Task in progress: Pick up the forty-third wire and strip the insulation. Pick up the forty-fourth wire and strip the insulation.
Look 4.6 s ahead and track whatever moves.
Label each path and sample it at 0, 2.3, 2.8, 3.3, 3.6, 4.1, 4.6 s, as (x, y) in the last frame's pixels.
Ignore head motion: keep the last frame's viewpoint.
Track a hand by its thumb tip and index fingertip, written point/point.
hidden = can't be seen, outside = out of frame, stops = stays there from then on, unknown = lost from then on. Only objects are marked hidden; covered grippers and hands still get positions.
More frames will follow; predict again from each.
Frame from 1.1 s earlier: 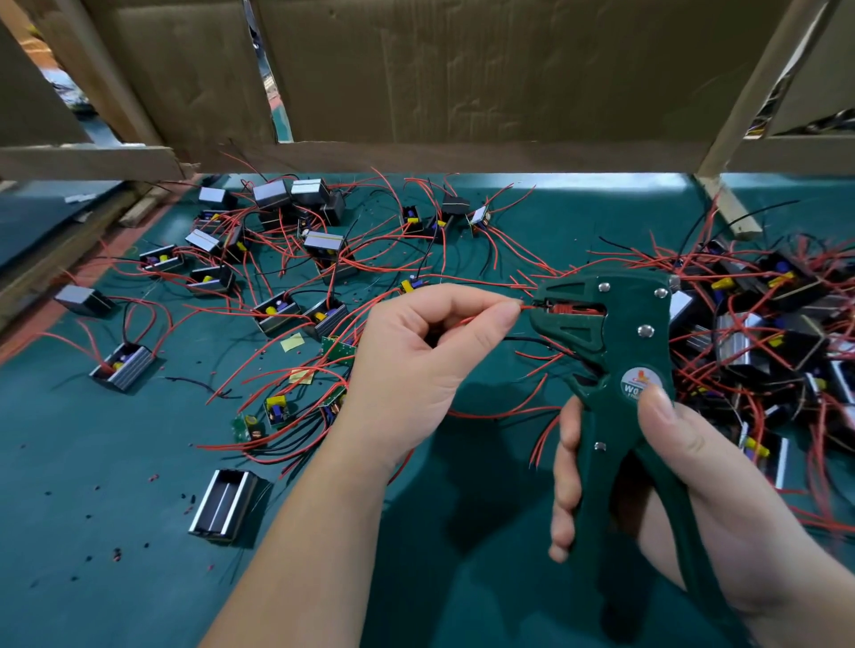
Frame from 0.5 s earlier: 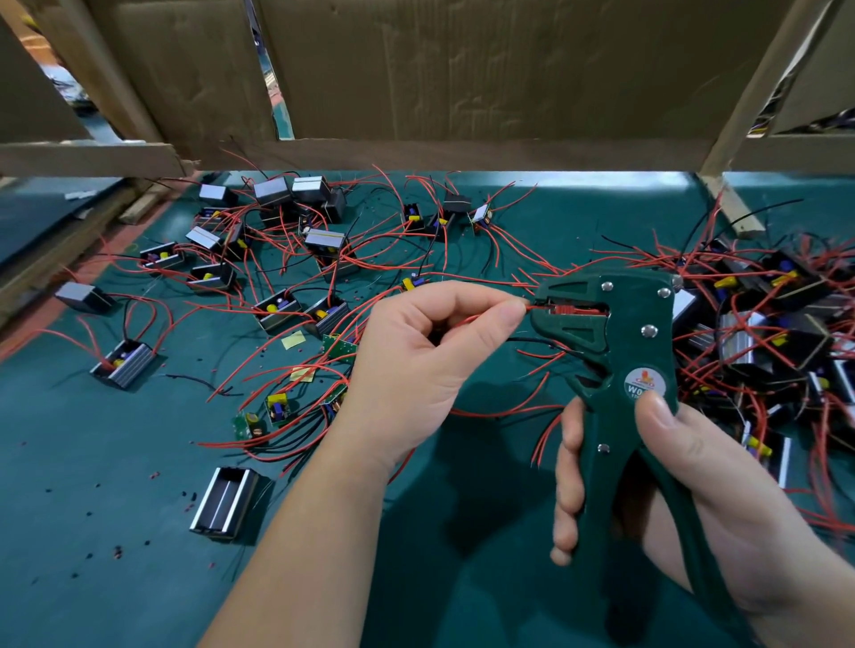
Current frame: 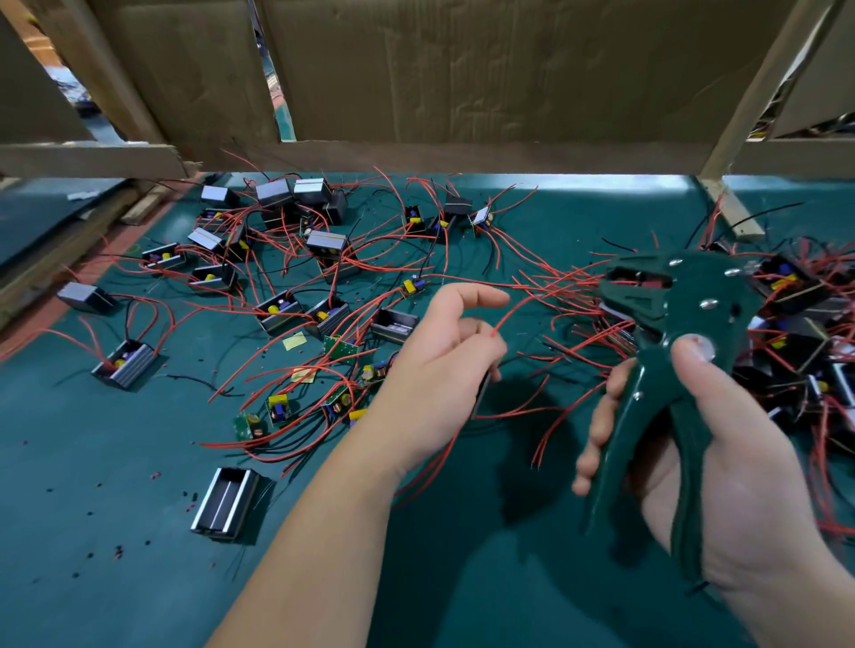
green wire stripper: (672, 363) (660, 360) (610, 378) (612, 393) (616, 396) (625, 394) (645, 372)
left hand: (501, 342)/(517, 304) (334, 250)/(346, 265) (464, 276)/(485, 278) (512, 311)/(518, 304) (511, 307)/(519, 311) (511, 298)/(511, 298) (456, 268)/(455, 301)
right hand: (680, 350)/(600, 400) (710, 439)/(567, 363) (655, 449)/(527, 393) (552, 430)/(502, 405) (622, 442)/(545, 437) (634, 396)/(567, 447) (665, 368)/(580, 401)

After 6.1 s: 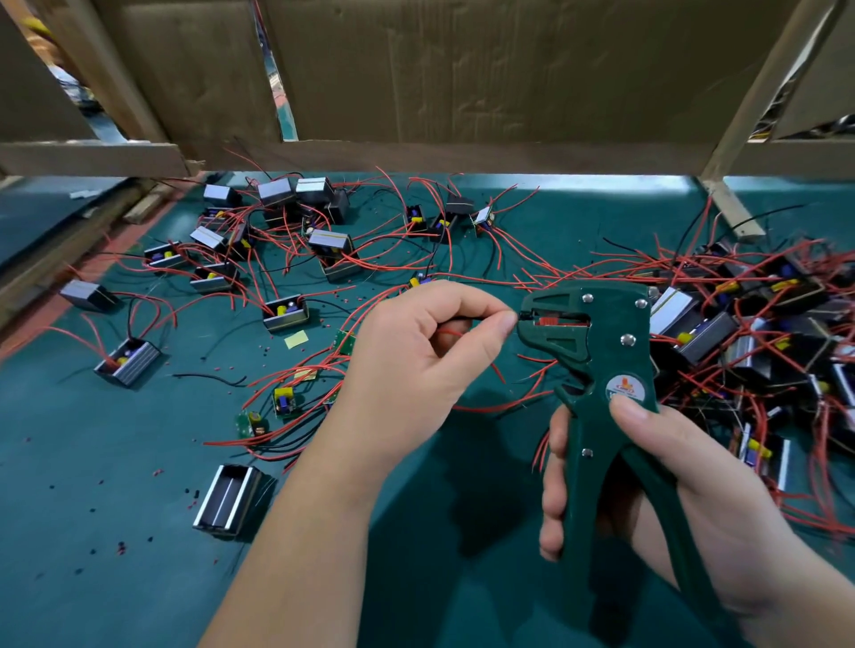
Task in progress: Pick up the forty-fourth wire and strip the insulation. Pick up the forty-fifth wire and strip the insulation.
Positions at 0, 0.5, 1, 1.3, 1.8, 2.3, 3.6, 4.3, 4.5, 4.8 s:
green wire stripper: hidden hidden (650, 376) (669, 362) (593, 393) (785, 314) (569, 370) (646, 346) stops
black module with yellow stripe and wires: hidden hidden hidden hidden hidden hidden (391, 286) (418, 313) (454, 352) (408, 330)
gray ribbed module with red wires: (428, 396) (428, 396) (428, 396) (428, 396) (428, 396) (428, 396) (428, 396) (428, 396) (428, 396) (419, 357)

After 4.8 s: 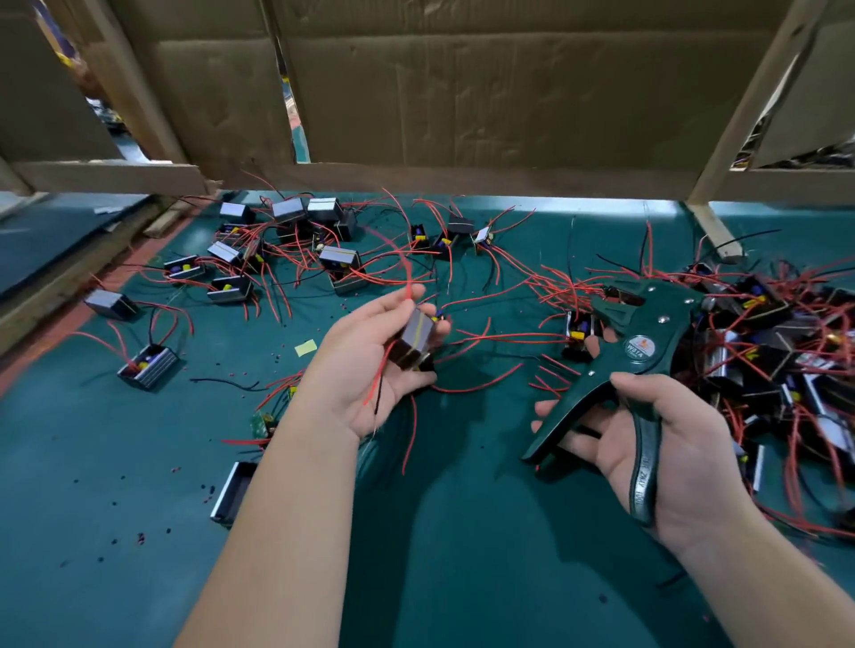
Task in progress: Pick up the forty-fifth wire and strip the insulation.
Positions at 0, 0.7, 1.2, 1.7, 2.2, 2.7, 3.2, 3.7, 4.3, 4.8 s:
green wire stripper: (631, 361) (530, 335) (594, 333) (646, 324) (612, 357) (593, 383) (606, 368) (618, 365) (636, 359) (595, 386)
black module with yellow stripe and wires: (413, 339) (345, 318) (321, 298) (404, 324) (456, 362) (498, 353) hidden hidden (496, 382) (468, 386)
gray ribbed module with red wires: (423, 363) (406, 361) (397, 360) (397, 360) (397, 360) (397, 360) (397, 360) (397, 360) hidden hidden
left hand: (413, 300)/(425, 286) (347, 285)/(347, 279) (319, 272)/(333, 262) (398, 288)/(419, 280) (467, 300)/(473, 320) (485, 304)/(473, 326) (482, 386)/(537, 342) (553, 361)/(559, 344) (485, 305)/(490, 313) (489, 309)/(501, 313)
right hand: (596, 383)/(581, 353) (513, 354)/(487, 342) (571, 327)/(550, 326) (644, 312)/(635, 313) (627, 374)/(543, 347) (618, 391)/(500, 371) (626, 358)/(521, 356) (637, 359)/(533, 355) (663, 352)/(545, 346) (605, 453)/(530, 412)

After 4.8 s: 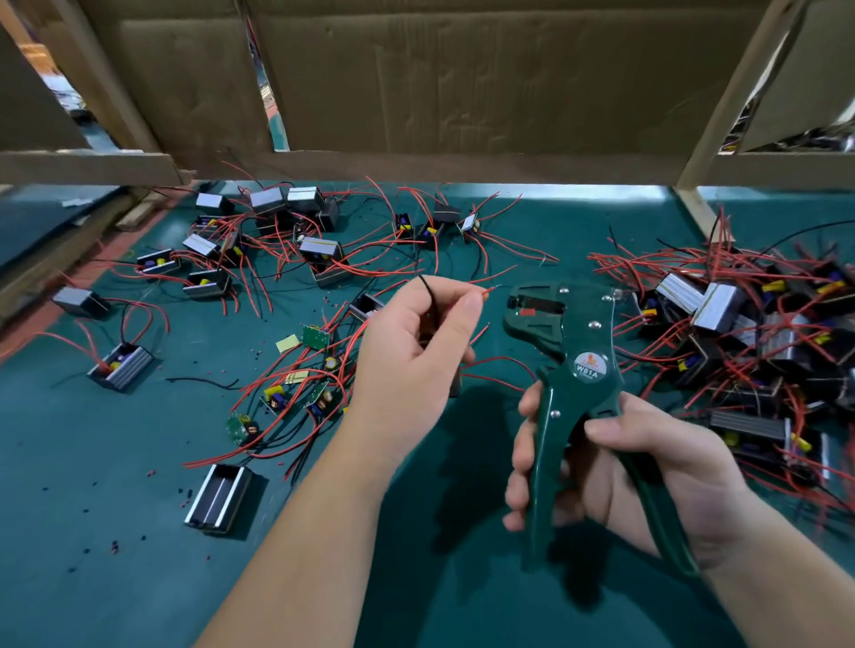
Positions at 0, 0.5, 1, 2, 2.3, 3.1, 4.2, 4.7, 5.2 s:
green wire stripper: (581, 378) (589, 385) (584, 385) (596, 374) (625, 358) (598, 367) (571, 380) (572, 384) (577, 389)
black module with yellow stripe and wires: (452, 379) (439, 342) (435, 344) (441, 364) (443, 370) (449, 397) (427, 337) stops
left hand: (473, 299)/(484, 303) (477, 310)/(494, 300) (486, 316)/(492, 313) (450, 334)/(453, 300) (441, 301)/(446, 284) (471, 350)/(445, 343) (480, 317)/(489, 314) (475, 319)/(500, 291) (477, 323)/(473, 296)
right hand: (592, 447)/(515, 406) (584, 435)/(521, 426) (573, 424)/(522, 428) (560, 377)/(557, 434) (616, 342)/(577, 391) (598, 389)/(543, 402) (589, 444)/(504, 414) (587, 449)/(510, 424) (587, 454)/(520, 433)

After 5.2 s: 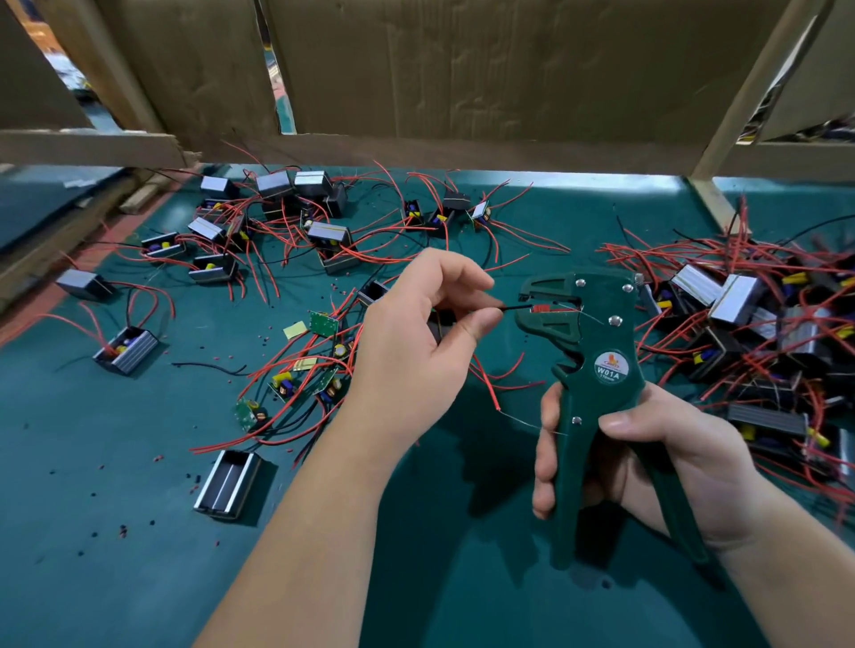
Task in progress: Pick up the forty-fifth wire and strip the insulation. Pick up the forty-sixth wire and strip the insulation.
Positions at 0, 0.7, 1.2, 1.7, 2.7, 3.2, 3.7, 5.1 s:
green wire stripper: (600, 378) (601, 379) (614, 357) (635, 346) (685, 317) (657, 331) (641, 338) (620, 364)
black module with yellow stripe and wires: (442, 321) (439, 319) (455, 344) (490, 336) hidden hidden hidden hidden
gray-sided module with red and black wires: (329, 235) (329, 235) (329, 235) (329, 235) (329, 235) (367, 215) (405, 196) (423, 292)
left hand: (493, 311)/(492, 282) (486, 311)/(476, 287) (500, 326)/(482, 297) (469, 297)/(458, 285) (344, 319)/(350, 272) (310, 241)/(344, 211) (398, 196)/(407, 174) (507, 297)/(473, 270)
right hand: (612, 444)/(538, 422) (604, 431)/(546, 430) (614, 347)/(570, 417) (654, 380)/(562, 371) (718, 309)/(638, 293) (711, 321)/(616, 324) (676, 318)/(562, 327) (598, 352)/(512, 359)

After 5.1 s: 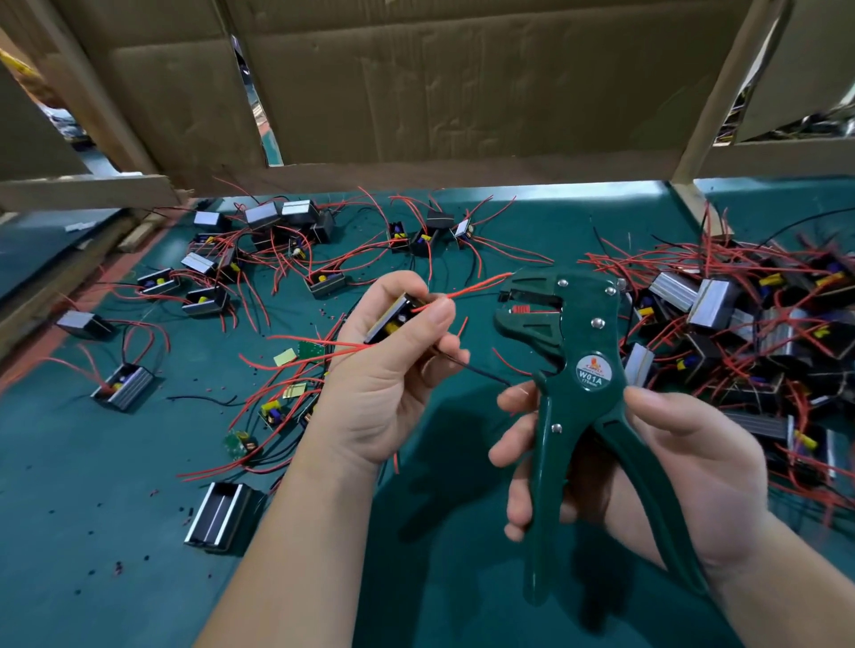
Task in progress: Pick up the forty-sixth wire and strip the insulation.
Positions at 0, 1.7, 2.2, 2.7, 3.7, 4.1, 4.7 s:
green wire stripper: (584, 383) hidden (585, 404) (592, 378) (573, 377) (581, 374) (593, 368)
gray-sided module with red and black wires: (394, 321) (379, 328) (383, 329) (374, 317) (361, 316) (362, 316) (371, 315)
left hand: (471, 323)/(437, 298) (439, 344)/(432, 322) (444, 345)/(438, 324) (432, 297)/(411, 297) (424, 320)/(408, 298) (423, 324)/(410, 301) (445, 327)/(425, 302)

